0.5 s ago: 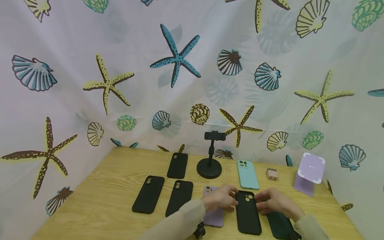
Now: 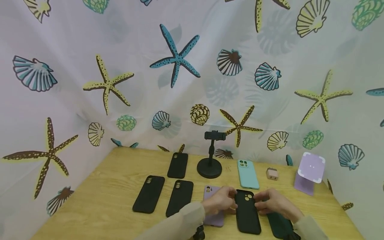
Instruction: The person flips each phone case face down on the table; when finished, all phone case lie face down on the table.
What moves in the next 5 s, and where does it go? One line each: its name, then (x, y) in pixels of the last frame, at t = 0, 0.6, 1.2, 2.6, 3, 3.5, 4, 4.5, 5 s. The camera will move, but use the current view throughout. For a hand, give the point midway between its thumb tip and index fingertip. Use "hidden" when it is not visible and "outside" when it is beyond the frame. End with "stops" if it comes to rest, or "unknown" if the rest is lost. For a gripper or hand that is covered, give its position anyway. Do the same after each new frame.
left hand: (223, 192) (224, 191) (225, 184) (225, 194) (224, 195) (224, 197) (225, 197) (226, 197) (235, 191)
right hand: (238, 193) (235, 194) (228, 195) (238, 191) (239, 197) (239, 199) (240, 200) (241, 199) (248, 193)

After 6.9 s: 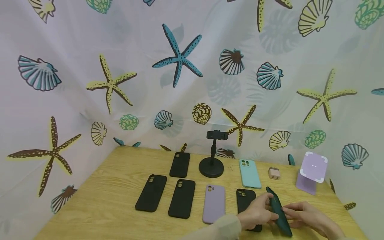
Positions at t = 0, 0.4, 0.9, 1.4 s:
left hand: (258, 197) (261, 194) (266, 205) (263, 210)
right hand: (263, 200) (260, 199) (268, 194) (271, 201)

